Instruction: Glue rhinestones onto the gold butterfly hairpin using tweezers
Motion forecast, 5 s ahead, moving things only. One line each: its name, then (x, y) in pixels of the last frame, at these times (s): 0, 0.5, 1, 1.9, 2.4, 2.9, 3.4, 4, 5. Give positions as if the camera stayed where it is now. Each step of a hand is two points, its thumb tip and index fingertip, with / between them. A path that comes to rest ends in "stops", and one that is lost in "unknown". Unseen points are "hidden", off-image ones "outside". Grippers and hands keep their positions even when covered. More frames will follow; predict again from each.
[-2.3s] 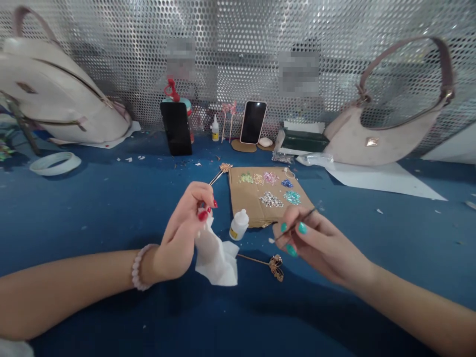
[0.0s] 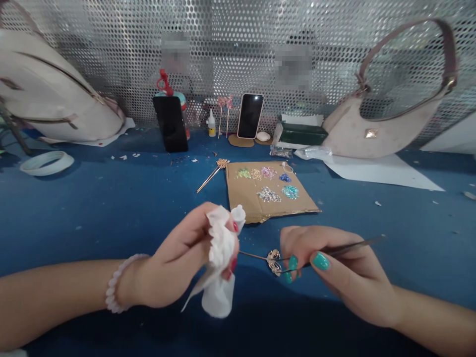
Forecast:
white glue bottle with yellow label: (237, 218) (236, 220) (241, 238) (243, 240) stops
white tissue: (218, 263) (228, 208) (228, 242) (232, 245) stops
metal tweezers: (329, 254) (313, 225) (323, 268) (315, 249) (289, 227) (289, 228) (300, 232) (288, 228) (300, 235)
left hand: (234, 243)/(236, 249) (240, 232)/(239, 204) (239, 239)/(241, 228) stops
right hand: (313, 255)/(297, 272) (287, 228)/(281, 222) (281, 262)/(271, 262) (283, 250)/(280, 258) (272, 230)/(277, 245) (273, 229)/(276, 245) (275, 236)/(278, 257) (275, 229)/(276, 243) (285, 236)/(281, 245)

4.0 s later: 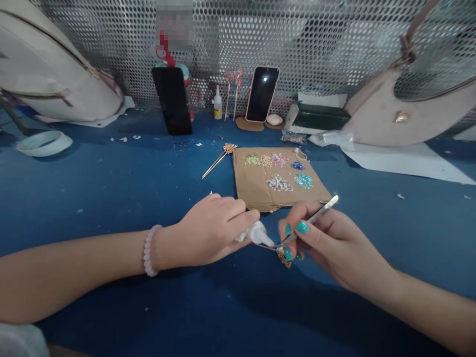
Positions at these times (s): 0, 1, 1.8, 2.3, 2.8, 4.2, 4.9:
metal tweezers: (309, 221) (327, 230) (328, 227) (317, 220) (312, 217) (321, 220) (361, 237)
left hand: (251, 232)/(252, 222) (251, 232)/(251, 221) (251, 233)/(250, 223) (253, 232)/(251, 221) (254, 232)/(252, 220) (251, 230)/(248, 219) (252, 231)/(239, 222)
right hand: (294, 222)/(293, 237) (308, 231)/(301, 240) (291, 227)/(295, 246) (294, 223)/(293, 240) (297, 212)/(293, 228) (309, 213)/(306, 233) (308, 233)/(312, 242)

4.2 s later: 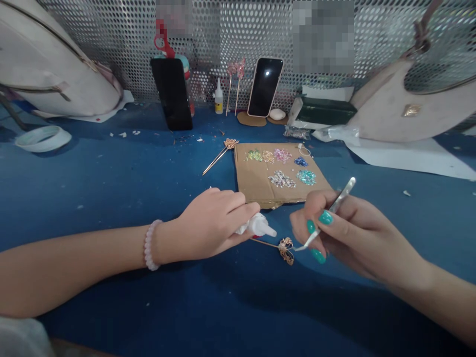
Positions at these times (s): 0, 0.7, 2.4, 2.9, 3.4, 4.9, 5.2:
white glue bottle with yellow label: (255, 224) (251, 223) (250, 231) (250, 234) (251, 238) (247, 232) (247, 232)
metal tweezers: (327, 216) (371, 234) (359, 303) hidden hidden (310, 218) (320, 216)
left hand: (253, 226)/(250, 215) (254, 227)/(240, 218) (247, 234)/(239, 222) (247, 231)/(235, 227) (245, 237)/(236, 230) (243, 227)/(232, 228) (244, 227)/(232, 226)
right hand: (315, 210)/(311, 230) (313, 230)/(318, 239) (317, 275)/(305, 282) (309, 285)/(308, 302) unknown

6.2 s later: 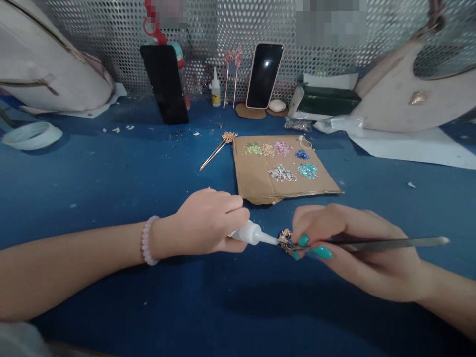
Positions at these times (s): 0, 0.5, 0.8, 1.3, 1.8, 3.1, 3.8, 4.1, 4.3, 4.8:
white glue bottle with yellow label: (246, 232) (247, 235) (249, 240) (249, 243) (249, 241) (238, 206) (240, 211) stops
white tissue: hidden hidden hidden hidden hidden hidden (161, 235) (167, 303) (200, 317) (228, 331)
metal tweezers: (368, 245) (351, 237) (329, 226) (300, 226) (307, 230) (321, 206) (316, 212) (321, 235) (338, 271) (334, 285)
left hand: (243, 227)/(230, 226) (244, 231)/(230, 228) (245, 238)/(231, 229) (243, 246)/(234, 230) (244, 236)/(230, 229) (245, 221)/(244, 209) (180, 219)/(193, 205) (206, 254)/(214, 262) (243, 272)/(249, 277) (270, 311)/(286, 308)
right hand: (308, 245)/(311, 254) (306, 239)/(307, 255) (300, 237)/(304, 248) (290, 229)/(299, 241) (302, 231)/(309, 243) (316, 199)/(309, 210) (300, 206)/(302, 218) (303, 232)/(300, 243) (318, 270)/(304, 270) (313, 294)/(293, 302)

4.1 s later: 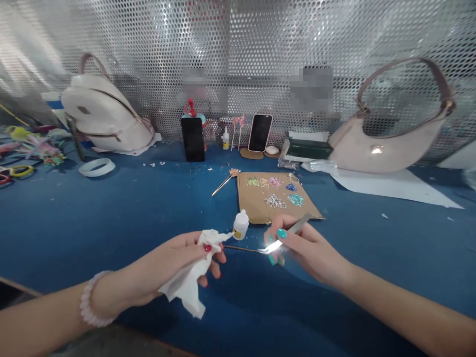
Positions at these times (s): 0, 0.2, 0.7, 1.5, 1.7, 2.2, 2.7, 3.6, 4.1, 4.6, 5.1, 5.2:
white glue bottle with yellow label: (240, 225) (240, 225) (240, 225) (240, 225) (240, 225) (240, 225) (240, 225) (240, 225) (240, 225) (241, 223) (237, 237) (233, 238)
white tissue: (190, 278) (211, 289) (229, 306) (225, 305) (226, 296) (226, 298) (227, 301) (227, 319) (219, 255) (227, 237) (229, 257) (224, 267)
metal tweezers: (287, 234) (292, 250) (293, 262) (285, 272) (288, 265) (282, 269) (280, 265) (288, 270) (297, 256) (292, 236) (300, 234) (291, 223)
gold butterfly hairpin: (257, 251) (257, 251) (257, 251) (257, 251) (257, 251) (257, 251) (257, 251) (257, 251) (257, 251) (257, 251) (267, 249) (261, 243)
left hand: (217, 247)/(221, 257) (240, 260)/(246, 269) (259, 292)/(271, 294) (257, 279)/(271, 297) (256, 274)/(272, 288) (256, 274)/(270, 289) (256, 268)/(265, 287) (241, 282)/(239, 290) (218, 229)/(220, 243) (240, 231)/(248, 212) (238, 244)/(249, 231) (238, 247)/(244, 239)
right hand: (275, 230)/(277, 242) (279, 246)/(277, 255) (278, 263)/(272, 278) (282, 251)/(275, 287) (288, 245)/(280, 281) (288, 264)/(275, 292) (290, 262)/(269, 282) (292, 256)/(283, 281) (276, 259)/(276, 254) (273, 242)/(274, 239) (278, 238)/(283, 236) (279, 230)/(283, 226)

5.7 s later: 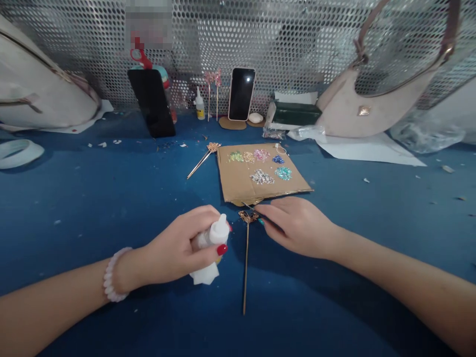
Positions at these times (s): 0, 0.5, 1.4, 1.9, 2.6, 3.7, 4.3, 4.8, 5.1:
white glue bottle with yellow label: (214, 234) (219, 242) (278, 204) (276, 205) (273, 208) (274, 211) (276, 211) stops
white tissue: (205, 273) (210, 276) (219, 303) hidden hidden hidden hidden hidden hidden
left hand: (225, 244)/(226, 239) (228, 254)/(240, 233) (242, 277)/(248, 256) (234, 276)/(245, 266) (236, 281)/(244, 264) (238, 285)/(247, 263) (236, 286)/(248, 262) stops
right hand: (265, 217)/(258, 218) (265, 222)/(267, 216) (282, 201)/(275, 197) (271, 212)/(271, 202) (266, 208)/(269, 205) (268, 212)/(269, 207) (270, 212)/(269, 207) (268, 216)/(274, 199) (265, 219)/(272, 207)

